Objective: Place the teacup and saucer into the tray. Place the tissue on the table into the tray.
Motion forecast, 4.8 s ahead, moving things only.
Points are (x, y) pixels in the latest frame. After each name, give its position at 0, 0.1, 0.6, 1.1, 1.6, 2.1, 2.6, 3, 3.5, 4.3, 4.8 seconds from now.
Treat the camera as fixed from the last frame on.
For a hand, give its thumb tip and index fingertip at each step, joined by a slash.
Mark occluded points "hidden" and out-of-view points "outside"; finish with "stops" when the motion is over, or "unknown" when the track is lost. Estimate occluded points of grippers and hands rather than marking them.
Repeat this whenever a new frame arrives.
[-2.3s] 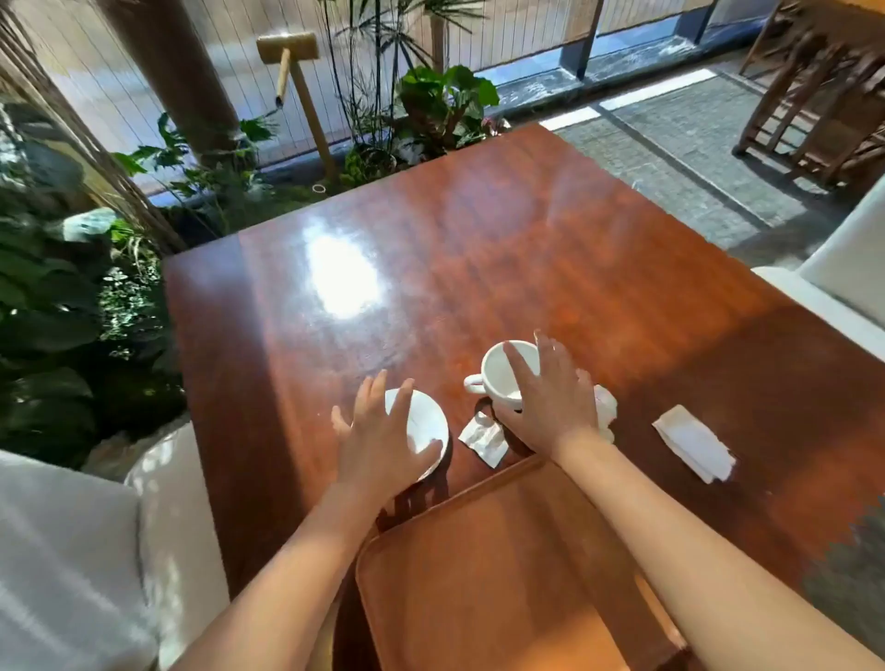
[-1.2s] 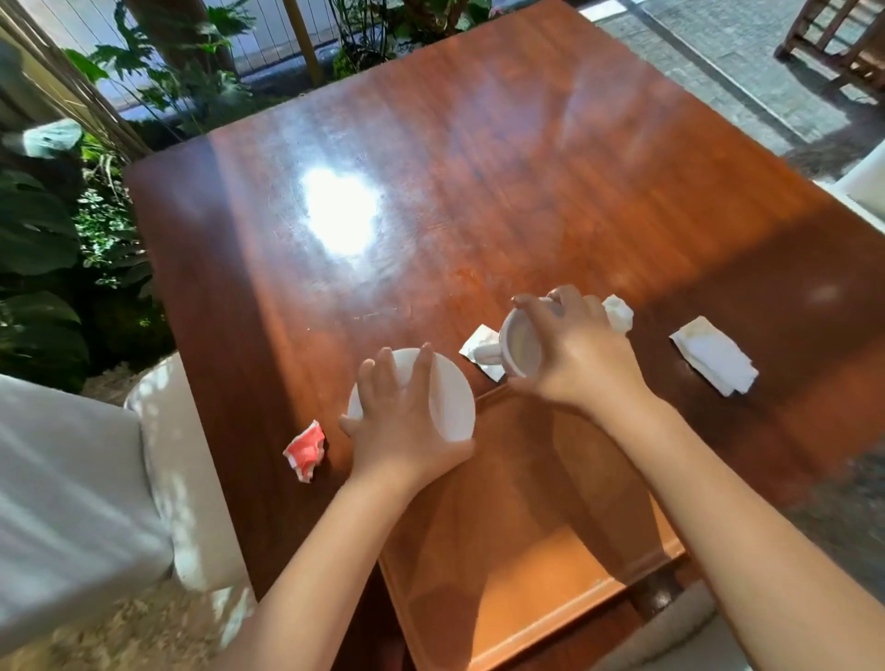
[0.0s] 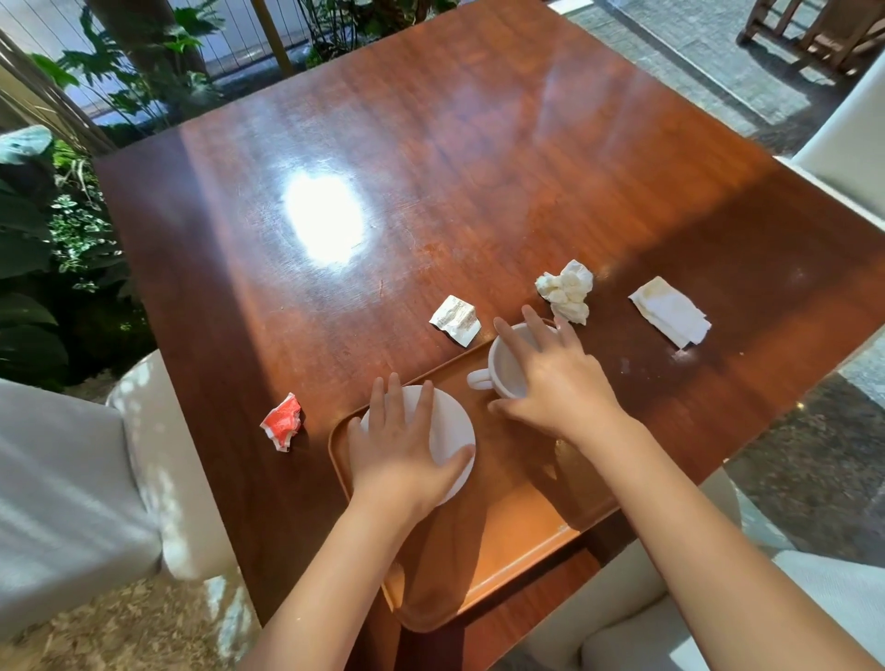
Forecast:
crumpled stained tissue: (566, 291) (566, 291) (566, 291) (577, 291) (589, 263) (543, 467) (542, 463) (533, 473) stops
folded white tissue: (671, 311) (671, 311) (671, 311) (655, 299) (664, 310) (591, 430) (584, 440) (589, 444) (592, 448) stops
small white paper packet: (455, 320) (455, 320) (455, 320) (455, 320) (455, 320) (455, 320) (455, 320) (455, 320) (443, 316) (413, 350) (484, 533)
torn red wrapper: (282, 421) (282, 421) (282, 421) (282, 421) (282, 421) (282, 421) (282, 421) (282, 421) (289, 409) (376, 460) (431, 557)
left hand: (468, 435)/(428, 371) (460, 408)/(429, 355) (546, 291)/(549, 252) (566, 305)/(584, 288) (570, 290)/(599, 262) (526, 504)/(555, 463) (542, 527)/(554, 477) (528, 525)/(538, 471) (302, 444)/(303, 382) (371, 496)/(384, 457) (431, 595)/(442, 551)
right hand: (487, 396)/(499, 312) (487, 377)/(504, 306) (599, 334)/(601, 297) (669, 322)/(647, 308) (679, 340)/(660, 319) (606, 478)/(589, 444) (602, 485)/(592, 457) (592, 482)/(581, 450) (451, 331)/(427, 300) (430, 387)/(407, 362) (508, 574)/(482, 552)

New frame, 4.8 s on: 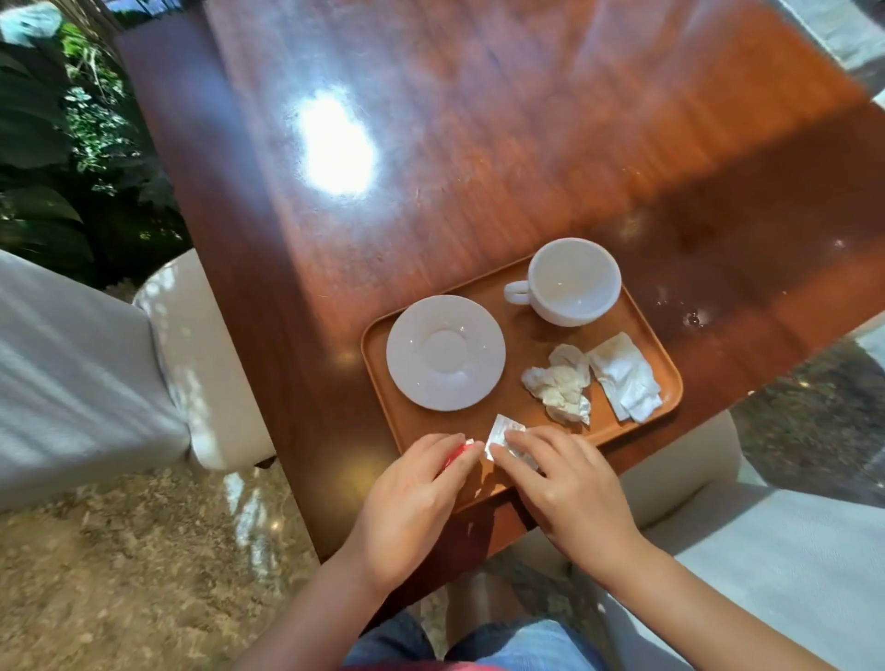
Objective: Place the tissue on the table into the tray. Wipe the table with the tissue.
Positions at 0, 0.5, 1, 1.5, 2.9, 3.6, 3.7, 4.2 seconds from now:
white saucer: (445, 351) (445, 351) (445, 351) (377, 283) (357, 239) stops
brown plastic tray: (519, 374) (519, 374) (511, 378) (443, 314) (416, 271) stops
crumpled stained tissue: (559, 385) (559, 385) (559, 385) (476, 329) (447, 288) stops
folded white tissue: (625, 376) (625, 376) (625, 376) (542, 332) (509, 287) (706, 306) (709, 302) (627, 390)
small white paper packet: (506, 439) (502, 432) (498, 431) (417, 367) (386, 320) stops
torn red wrapper: (456, 452) (454, 469) (441, 460) (359, 382) (331, 333) stops
left hand: (456, 483)/(468, 447) (464, 503)/(451, 435) (440, 514)/(411, 433) (352, 430)/(344, 352) (556, 413)/(557, 374) (558, 410)/(568, 359) stops
right hand: (530, 472)/(506, 450) (525, 470)/(517, 448) (662, 395)/(654, 357) (583, 360)/(581, 321) (520, 304)/(517, 299) (717, 321)/(722, 291) (695, 325)/(709, 293) (672, 450)/(638, 403)

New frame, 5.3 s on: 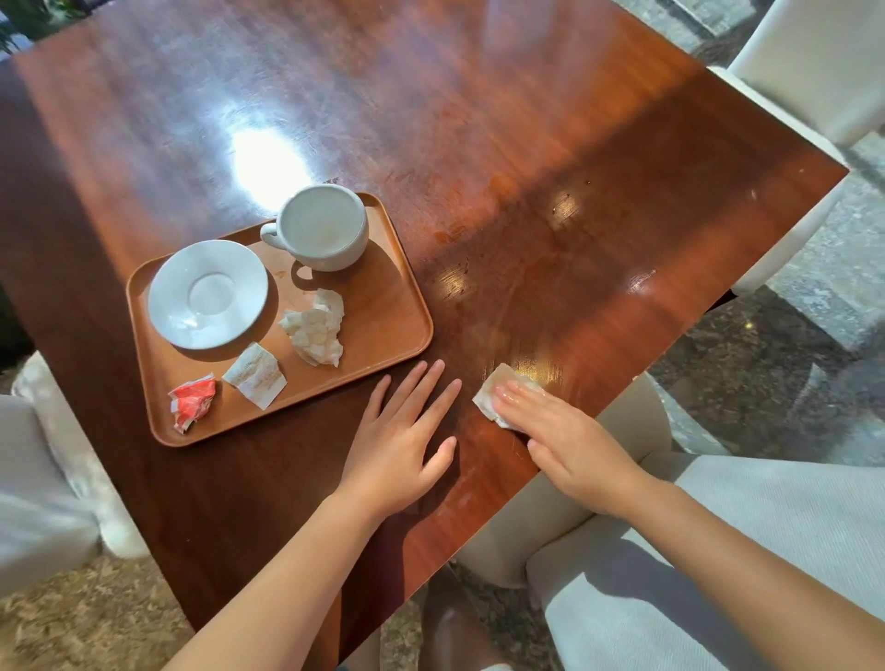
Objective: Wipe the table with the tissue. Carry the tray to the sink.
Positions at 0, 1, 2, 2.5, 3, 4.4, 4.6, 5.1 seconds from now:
white teacup: (322, 228) (322, 228) (322, 228) (322, 228) (322, 228) (298, 217) (222, 184) outside
white saucer: (207, 293) (207, 293) (207, 293) (207, 293) (207, 293) (183, 301) (86, 296) outside
brown plastic tray: (279, 318) (279, 318) (279, 318) (279, 318) (279, 318) (264, 317) (188, 315) outside
crumpled stained tissue: (315, 329) (315, 329) (315, 329) (315, 329) (315, 329) (313, 332) (261, 326) outside
folded white tissue: (506, 397) (495, 417) (390, 317) (379, 310) (375, 316) (381, 312) (339, 299) outside
small white paper packet: (254, 375) (254, 375) (254, 375) (254, 375) (254, 375) (234, 387) (159, 401) outside
torn red wrapper: (192, 401) (192, 401) (192, 401) (192, 401) hidden (169, 420) (81, 446) outside
left hand: (451, 432)/(454, 376) (451, 433)/(454, 377) (399, 477)/(402, 418) (397, 477)/(402, 416) (242, 406)/(240, 364) (109, 377)/(104, 362) outside outside
right hand: (532, 431)/(497, 395) (522, 450)/(500, 416) (408, 322)/(399, 317) (386, 323)/(378, 301) (387, 288)/(388, 269) (394, 259)/(391, 247) (353, 238)/(345, 226) outside

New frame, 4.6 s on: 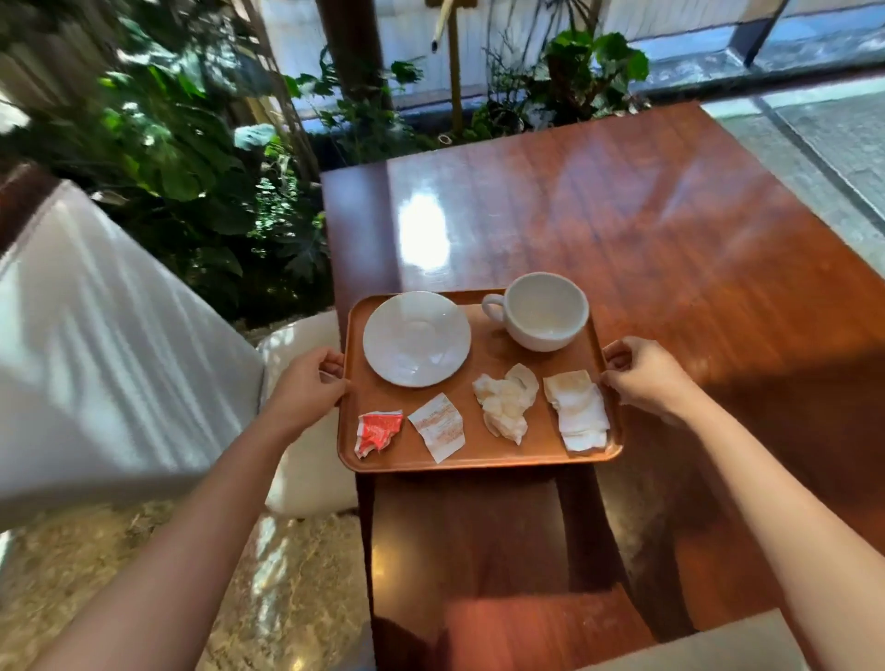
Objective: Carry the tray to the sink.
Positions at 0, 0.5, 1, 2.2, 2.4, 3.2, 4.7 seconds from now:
white teacup: (545, 311) (330, 254) outside outside outside outside outside
white saucer: (416, 338) (158, 354) outside outside outside outside outside
brown plastic tray: (478, 379) (275, 384) outside outside outside outside outside
crumpled stained tissue: (506, 401) (329, 388) outside outside outside outside outside
folded white tissue: (577, 410) (429, 367) outside outside outside outside outside
small white paper packet: (437, 426) (223, 473) outside outside outside outside outside
torn red wrapper: (378, 432) (121, 517) outside outside outside outside outside
left hand: (345, 383)/(350, 367) (50, 465)/(51, 438) outside outside outside outside outside
right hand: (606, 372)/(599, 360) (438, 316)/(426, 326) outside outside outside outside outside

